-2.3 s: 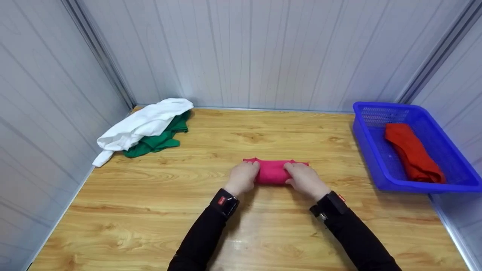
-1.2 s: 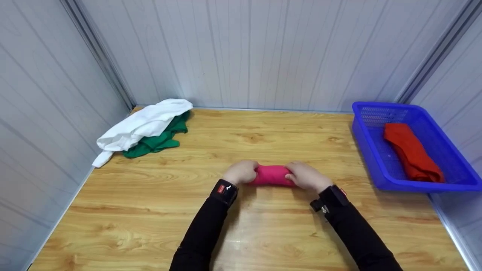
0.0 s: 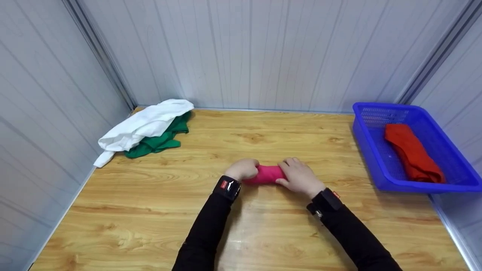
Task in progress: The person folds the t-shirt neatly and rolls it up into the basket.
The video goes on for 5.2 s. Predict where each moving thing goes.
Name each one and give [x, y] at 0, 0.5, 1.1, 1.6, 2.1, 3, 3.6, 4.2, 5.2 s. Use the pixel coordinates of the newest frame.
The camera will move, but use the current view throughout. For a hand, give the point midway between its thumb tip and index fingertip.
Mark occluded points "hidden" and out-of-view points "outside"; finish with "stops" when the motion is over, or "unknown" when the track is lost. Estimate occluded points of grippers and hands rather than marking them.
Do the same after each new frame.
pink t-shirt: [270, 175] [269, 174] [270, 174] [273, 173] [272, 176] [272, 179] [272, 177] [278, 169] [288, 163]
left hand: [257, 169] [255, 170] [256, 170] [257, 171] [257, 176] [255, 180] [255, 178] [261, 171] [269, 163]
right hand: [274, 170] [273, 173] [273, 173] [274, 173] [275, 176] [279, 181] [279, 180] [284, 173] [295, 169]

